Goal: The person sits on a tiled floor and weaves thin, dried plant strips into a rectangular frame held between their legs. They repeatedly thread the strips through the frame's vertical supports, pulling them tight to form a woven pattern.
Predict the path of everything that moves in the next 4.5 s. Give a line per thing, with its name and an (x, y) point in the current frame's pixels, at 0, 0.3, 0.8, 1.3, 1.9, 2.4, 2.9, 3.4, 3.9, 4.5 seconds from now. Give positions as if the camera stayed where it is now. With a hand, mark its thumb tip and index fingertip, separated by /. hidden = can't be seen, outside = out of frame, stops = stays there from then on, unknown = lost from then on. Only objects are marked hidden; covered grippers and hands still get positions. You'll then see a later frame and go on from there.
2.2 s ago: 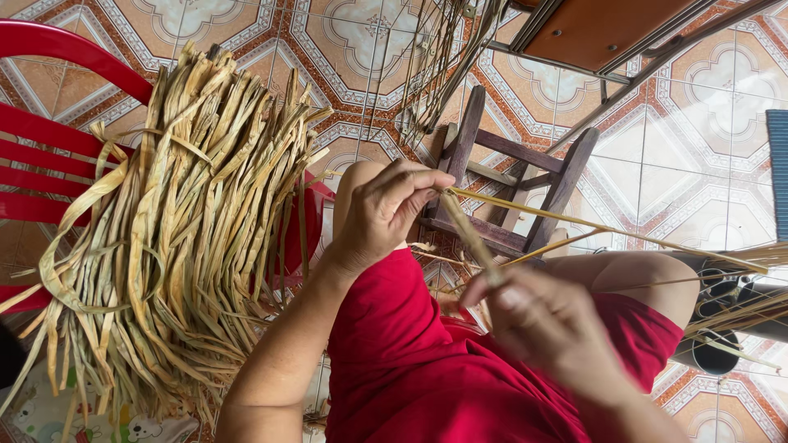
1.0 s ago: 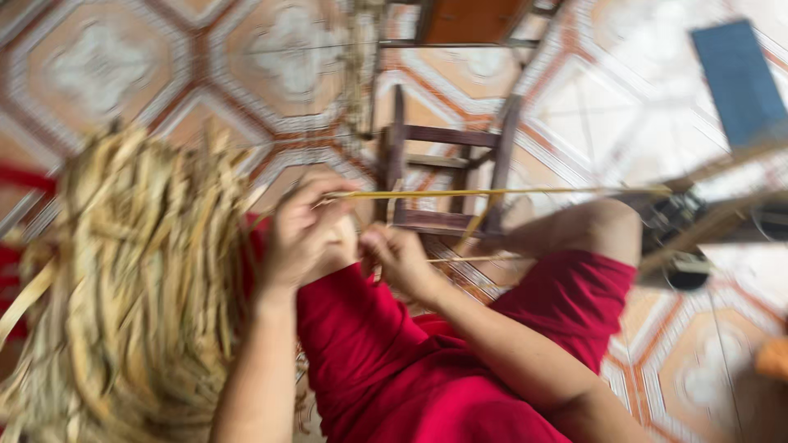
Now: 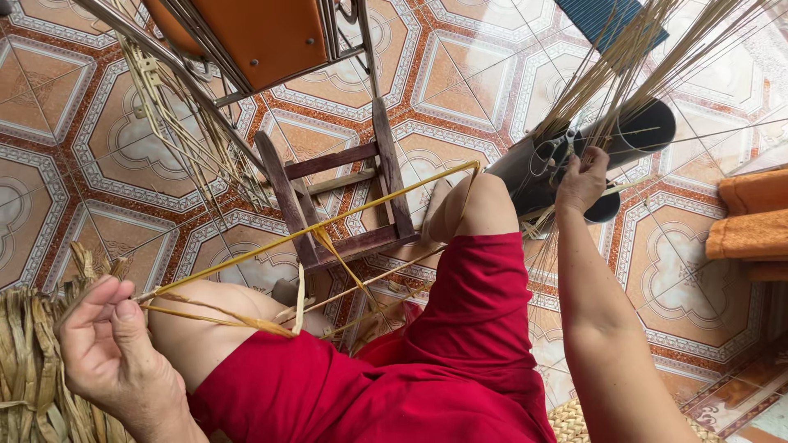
thin pale reed strand: hidden (598, 147) (537, 191) (344, 187) (217, 346) (303, 433) (227, 334) (190, 389) (169, 396) (250, 420)
left hand: (127, 298)/(108, 289) (120, 307)/(102, 297) (401, 274)/(388, 222) (102, 281)/(131, 234) outside/(72, 399) (117, 433)/(150, 382) (205, 358)/(233, 323) outside outside (152, 362)/(123, 354)
right hand: (574, 156)/(584, 152) (583, 153)/(585, 157) (553, 186)/(552, 175) (548, 197)/(548, 190) (449, 253)/(413, 234) (382, 245)/(374, 256) (290, 369)/(297, 371) (345, 303)/(351, 305) (281, 311)/(276, 307) (236, 314)/(232, 309)

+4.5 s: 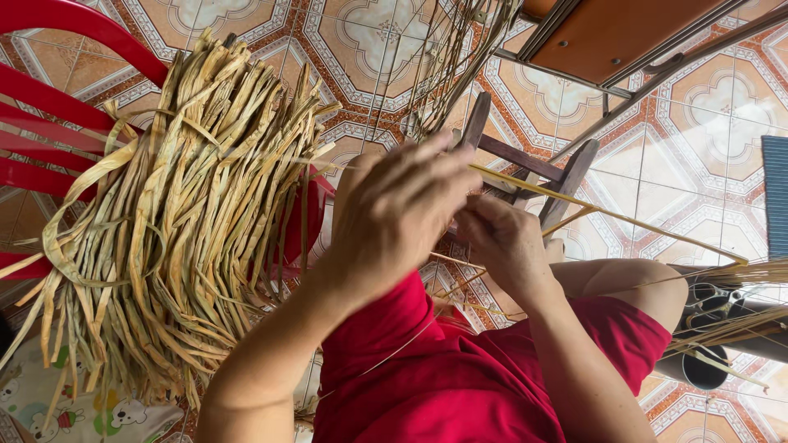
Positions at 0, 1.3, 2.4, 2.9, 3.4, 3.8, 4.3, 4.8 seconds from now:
yellow rectangular wire frame: (589, 207) (587, 215) (584, 216) (592, 220) (586, 220) (589, 226) (592, 222) (593, 219)
flat dried plant strip: (448, 202) (448, 202) (523, 73) (483, 211) (591, 75) (509, 88) (486, 215) (510, 221)
thin pale reed strand: (443, 302) (519, 208) (517, 211) (546, 219) (522, 208) (567, 229) (576, 229) (527, 322)
left hand: (457, 203)/(463, 183) (447, 170)/(444, 162) (454, 175)/(455, 164) (463, 170)/(479, 161) (470, 169)/(464, 173) (467, 172)/(450, 201) (496, 203)/(502, 190) (483, 195)/(473, 180)
right hand: (463, 216)/(458, 209) (528, 280)/(521, 259) (653, 170)/(625, 166) (490, 220)/(470, 233) (750, 99)/(660, 92) (470, 213)/(490, 179) (497, 220)/(485, 235) (534, 245)/(522, 258)

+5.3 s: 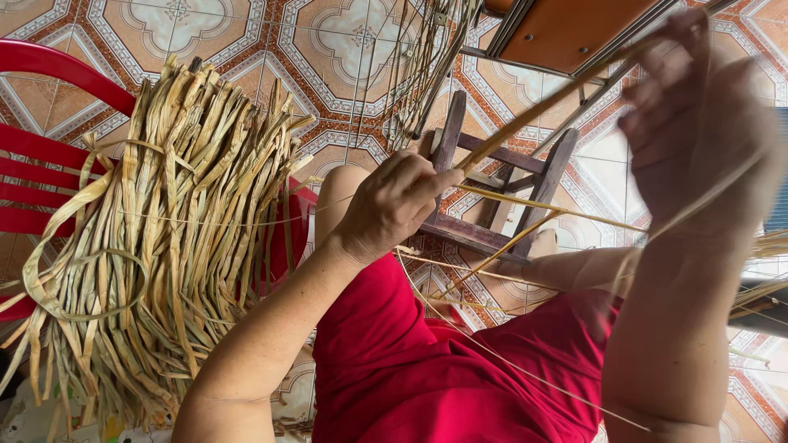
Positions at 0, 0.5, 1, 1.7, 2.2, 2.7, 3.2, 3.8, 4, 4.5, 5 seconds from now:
flat dried plant strip: (579, 84) (458, 206) (598, 80) (473, 208) (470, 250) (494, 246) stops
thin pale reed strand: (431, 310) (411, 329) (415, 328) (372, 313) (337, 208) hidden hidden (286, 238) stops
thin pale reed strand: hidden hidden hidden hidden hidden hidden (707, 327) outside (678, 314) (452, 325) (510, 398)
left hand: (438, 190)/(459, 172) (437, 189)/(456, 184) (452, 193)/(476, 181) (360, 202)/(359, 164) (398, 206)/(406, 171) (479, 188)/(477, 179) (480, 182)/(491, 162) (585, 334)/(610, 311) (691, 341)/(692, 295) (170, 169)/(198, 140) (521, 254)/(544, 231)
right hand: (691, 114)/(636, 156) (456, 221)/(450, 221) (659, 106)/(585, 103) (469, 220)/(454, 233) (457, 283)/(449, 297) (730, 318)/(729, 314) (701, 315)/(699, 321) outside (655, 340)/(667, 325) (685, 362)/(681, 353) (564, 247)/(565, 237)

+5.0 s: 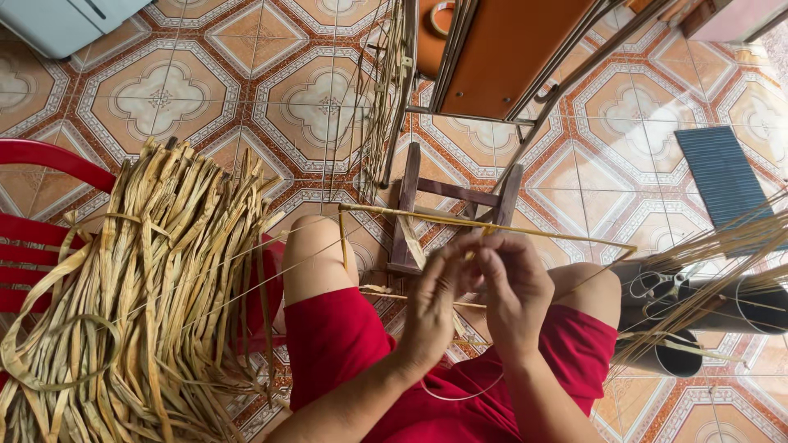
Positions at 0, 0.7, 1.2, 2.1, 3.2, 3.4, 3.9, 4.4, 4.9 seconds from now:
flat dried plant strip: (416, 252) (416, 252) (416, 252) (416, 252) (416, 252) (416, 252) (416, 252) (428, 242) (438, 243)
thin pale reed strand: (462, 397) (458, 224) (388, 240) (388, 315) (418, 356) (429, 353) (486, 309) (472, 352) (488, 317)
left hand: (452, 263)/(472, 241) (460, 288)/(465, 251) (433, 267)/(440, 248) (329, 317)/(352, 314) (396, 208)/(396, 203) (398, 211)/(398, 206) (405, 210)/(402, 208) (402, 214)/(408, 206) (400, 218)/(411, 211)
right hand: (487, 252)/(487, 243) (464, 228)/(463, 225) (444, 247)/(445, 229) (506, 245)/(503, 244) (431, 233)/(433, 223) (425, 228)/(427, 220) (479, 238)/(478, 229) (447, 270)/(441, 249) (471, 155)/(476, 147)

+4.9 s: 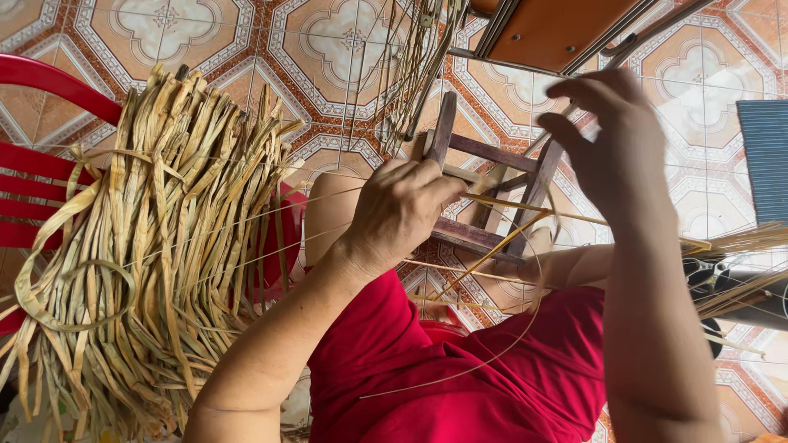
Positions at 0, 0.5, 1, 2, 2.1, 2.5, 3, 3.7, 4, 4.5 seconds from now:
flat dried plant strip: (486, 220) (495, 221) (533, 138) (624, 125) (631, 131) (567, 175) (505, 218) (492, 217) (547, 298) (499, 214)
thin pale reed strand: (536, 310) (508, 338) (563, 310) (539, 341) (540, 335) (412, 300) (294, 210) (286, 210) (298, 234) (367, 237)
left hand: (447, 188)/(462, 182) (456, 187)/(463, 184) (463, 188)/(475, 184) (486, 173)/(469, 165) (489, 173)/(471, 167) (483, 197)/(474, 192) (478, 200)/(481, 189) (476, 200)/(475, 194) (477, 197)/(483, 192) (477, 206)/(482, 196)
right hand: (545, 123)/(553, 115) (509, 242)/(485, 252) (604, 179)/(566, 156) (559, 245)/(564, 223) (534, 256)/(539, 235) (466, 249)/(468, 232) (500, 222)/(485, 231) (483, 234)/(484, 215) (541, 215)/(516, 213) (488, 235)/(490, 213)

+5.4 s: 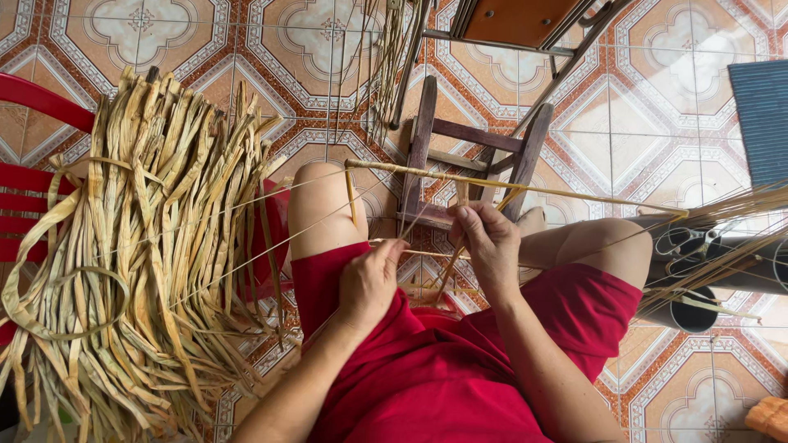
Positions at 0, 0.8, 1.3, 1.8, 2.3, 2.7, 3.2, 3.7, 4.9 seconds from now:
yellow rectangular wire frame: (515, 187) (494, 180) (501, 180) (503, 176) (518, 177) stops
flat dried plant strip: (456, 252) (474, 220) stops
thin pale reed strand: (406, 230) (396, 281) (414, 259) stops
thin pale reed strand: hidden hidden hidden (688, 225) (590, 263) (458, 281) (427, 329) (429, 275) (391, 239)
left hand: (400, 252)/(399, 250) (468, 172)/(464, 167) (464, 154)/(475, 139) (469, 172)/(478, 162) (645, 259)/(658, 228) (228, 148)/(275, 123) (39, 220)/(92, 195) (404, 170)/(448, 151) (92, 215)/(153, 204)
right hand: (462, 215)/(452, 214) (612, 249)/(598, 242) (655, 243)/(669, 242) (694, 222)/(683, 221) (587, 283)/(592, 267) (575, 286)/(542, 265) (548, 290)/(529, 268) (413, 314)/(393, 308) (548, 240)/(542, 247)

